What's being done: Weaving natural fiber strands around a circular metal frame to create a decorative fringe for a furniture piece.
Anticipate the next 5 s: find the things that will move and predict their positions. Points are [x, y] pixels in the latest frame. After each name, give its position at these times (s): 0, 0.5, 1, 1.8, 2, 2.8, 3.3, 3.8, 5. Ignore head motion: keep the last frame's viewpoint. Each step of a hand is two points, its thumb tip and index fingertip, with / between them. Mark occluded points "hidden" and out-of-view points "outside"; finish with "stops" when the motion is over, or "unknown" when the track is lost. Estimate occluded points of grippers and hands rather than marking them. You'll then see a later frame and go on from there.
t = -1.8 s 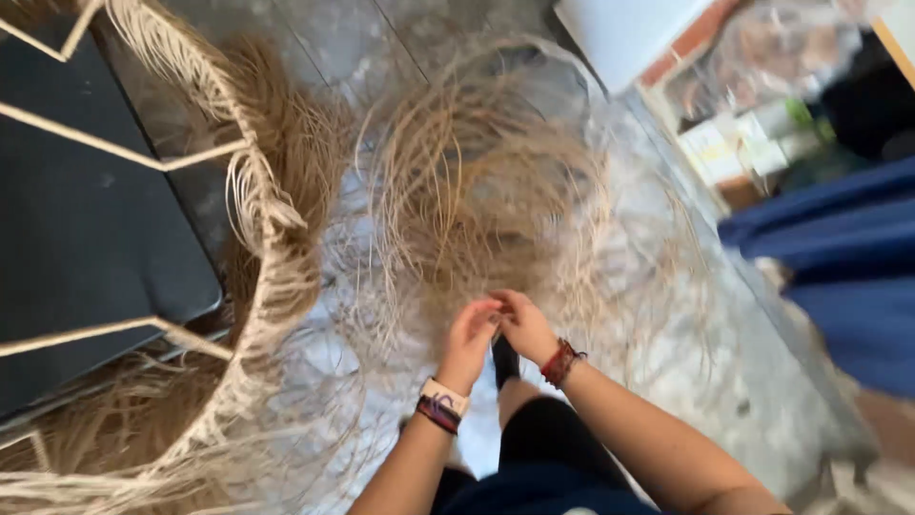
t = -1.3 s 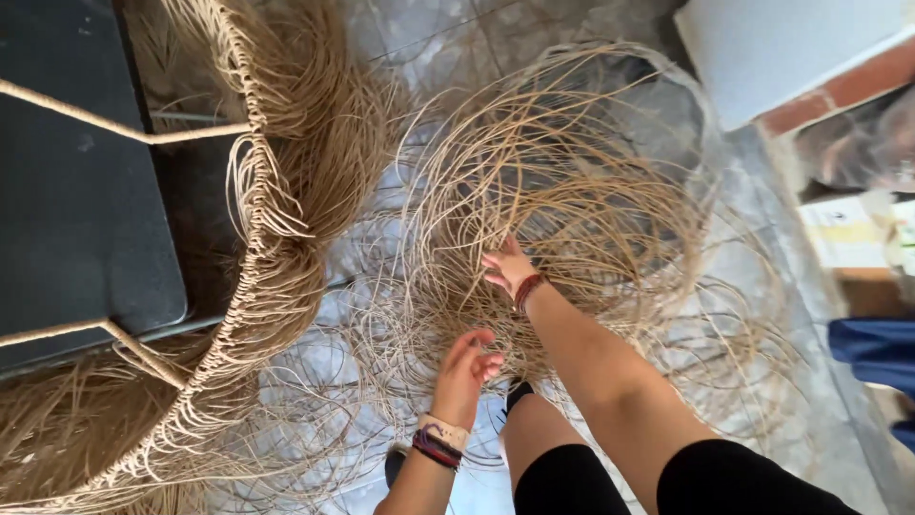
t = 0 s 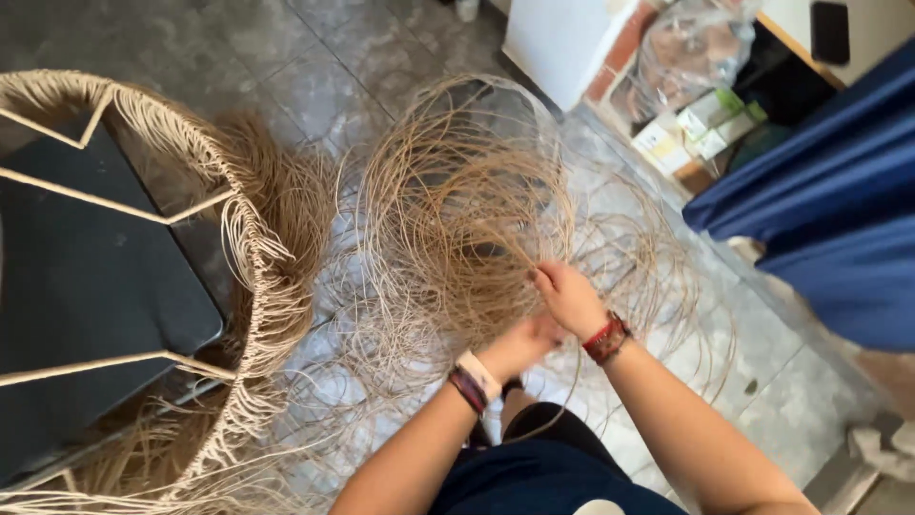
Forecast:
long tan fiber strand: [550, 303] [581, 362] [563, 313] [650, 357] [693, 342] [720, 354] [717, 371] [724, 387] [701, 385]
left hand: [563, 338]/[572, 323] [506, 253]/[515, 256] [578, 324]/[594, 334] [580, 294]/[588, 299] [670, 314]/[683, 312] [663, 321]/[687, 316] [666, 325]/[685, 316] [661, 330]/[682, 315] [623, 315]/[645, 322]
right hand: [529, 271]/[527, 270] [639, 439]/[625, 431] [613, 363]/[602, 350] [705, 385]/[707, 394] [732, 361]/[725, 389] [747, 369]/[746, 391] [745, 389]/[747, 415] [754, 401]/[741, 415] [733, 386]/[713, 398]

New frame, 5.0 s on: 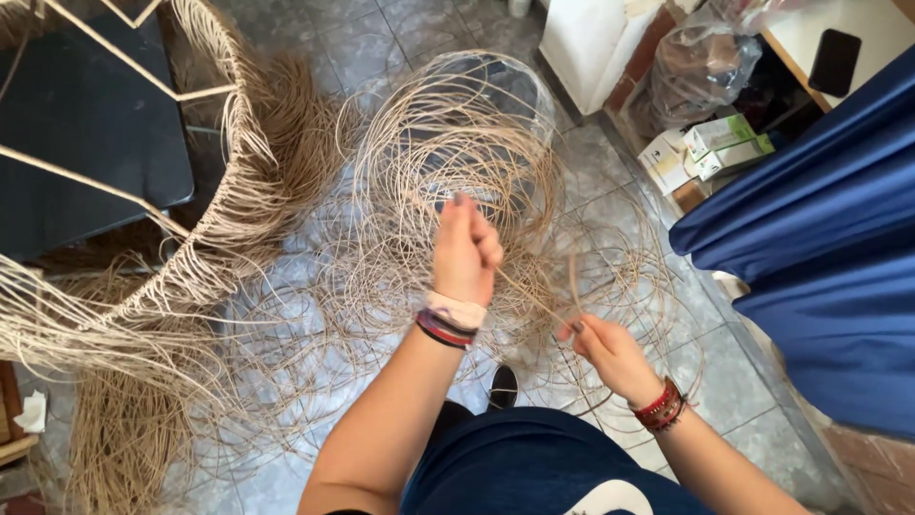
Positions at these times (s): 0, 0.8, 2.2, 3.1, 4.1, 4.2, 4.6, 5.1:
long tan fiber strand: [532, 299] [556, 288] [387, 299] [165, 358] [23, 271] [15, 261] [15, 256] [27, 245]
left hand: [461, 203]/[475, 210] [521, 241]/[544, 274] [310, 366]/[299, 377] [130, 425]/[140, 430] outside outside outside outside
right hand: [576, 322]/[560, 333] [594, 312]/[580, 321] [492, 257]/[492, 260] [209, 313]/[236, 314] [60, 219]/[64, 236] [57, 199]/[62, 214] [78, 191]/[83, 198] [97, 189]/[92, 204]

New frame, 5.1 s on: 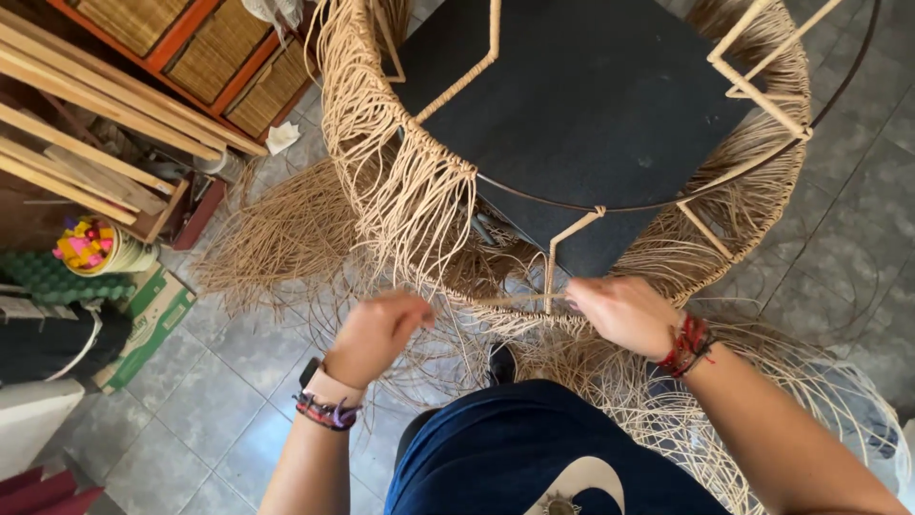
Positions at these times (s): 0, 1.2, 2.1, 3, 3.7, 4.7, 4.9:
long tan fiber strand: [508, 299] [535, 203] [565, 222] [532, 240] [526, 244] stops
left hand: [425, 314]/[434, 319] [526, 221]/[524, 211] [546, 222]/[548, 209] [545, 305]/[554, 288] [549, 344]/[543, 365] [534, 326]/[540, 334] [530, 369]/[521, 380]
right hand: [588, 301]/[565, 293] [548, 209]/[550, 184] [572, 255]/[565, 251] [540, 256]/[543, 263] [529, 251]/[526, 259] stops

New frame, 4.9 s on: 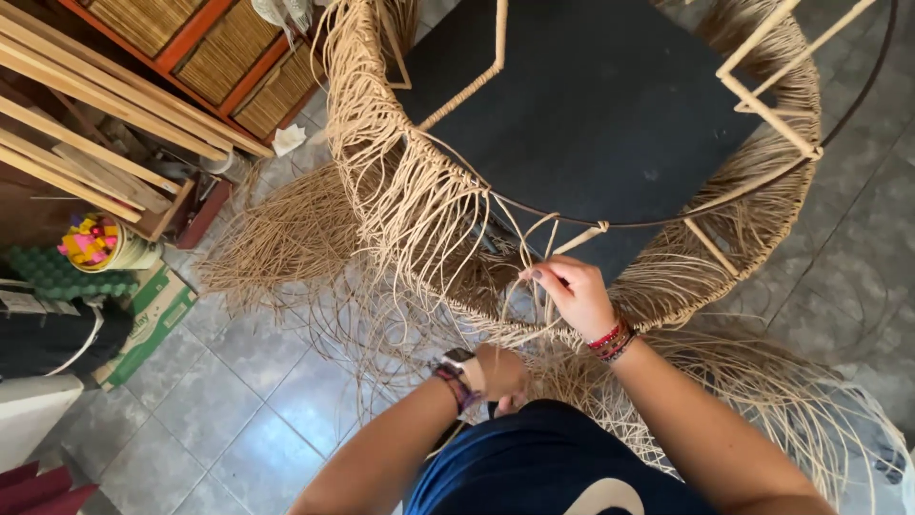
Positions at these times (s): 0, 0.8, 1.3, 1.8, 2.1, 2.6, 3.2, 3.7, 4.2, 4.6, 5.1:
long tan fiber strand: [528, 257] [522, 257] [531, 260] [547, 244] [546, 226] [548, 225] [549, 242] [549, 244] [422, 265] hidden hidden
left hand: [530, 384]/[521, 395] [523, 331]/[523, 360] [530, 334]/[525, 340] [542, 236]/[540, 236] [542, 170]/[533, 175] [537, 136]/[526, 149] [515, 275]/[526, 297] [534, 277]/[544, 291] [368, 351]/[372, 343] [407, 368]/[403, 343] outside
right hand: [530, 269]/[524, 275] [524, 266]/[517, 270] [526, 271]/[519, 277] [557, 268]/[549, 256] [558, 279]/[539, 276] [557, 306]/[543, 309] [557, 299]/[563, 293] [559, 223]/[553, 222] [492, 195]/[487, 193] [528, 326]/[537, 286] outside

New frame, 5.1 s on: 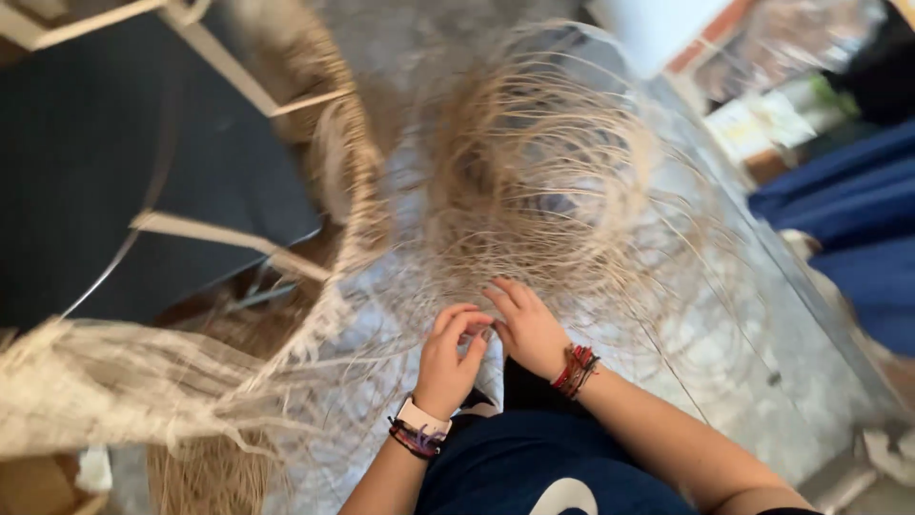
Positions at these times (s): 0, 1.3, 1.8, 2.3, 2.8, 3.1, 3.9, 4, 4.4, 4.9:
long tan fiber strand: hidden [578, 164] [675, 158] [681, 224] [651, 295] [700, 300] [727, 281] [747, 272] [809, 300] [815, 285]
left hand: [482, 337]/[490, 320] [569, 214]/[598, 221] [666, 160]/[689, 164] [684, 230]/[688, 210] [663, 306]/[671, 319] [673, 440]/[669, 447] [717, 373]/[711, 378] [726, 374]/[713, 367] [783, 331]/[788, 347] [814, 343]/[823, 351]
right hand: [496, 324]/[485, 295] [582, 172]/[583, 182] [735, 217]/[708, 222] [693, 241]/[684, 256] [698, 347]/[680, 356] [715, 314]/[698, 316] [761, 287]/[725, 290] [781, 281]/[756, 294] [838, 291]/[799, 306] [836, 276]/[811, 288]

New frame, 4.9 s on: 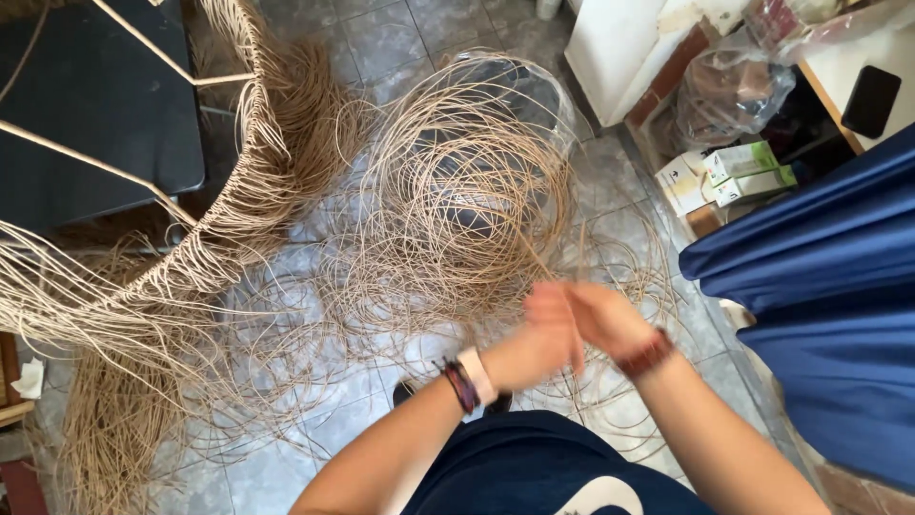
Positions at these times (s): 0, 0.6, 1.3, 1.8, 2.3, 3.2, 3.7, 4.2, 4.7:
long tan fiber strand: [555, 286] [609, 265] [586, 335] [647, 234] [471, 273] [533, 324] [497, 305] [575, 365] [559, 352]
left hand: [550, 346]/[560, 357] [546, 389]/[543, 400] [581, 322]/[575, 308] [527, 336]/[531, 334] [446, 225]/[462, 239] [522, 294]/[553, 288] [413, 263]/[428, 266] [573, 385]/[577, 336] [528, 372]/[518, 310]
right hand: [566, 278]/[544, 286] [585, 269]/[547, 268] [586, 312]/[578, 318] [603, 283]/[588, 294] [563, 353]/[560, 369] [529, 341]/[520, 372] [583, 338]/[574, 351] [583, 365]/[586, 367] [605, 358]/[604, 357]

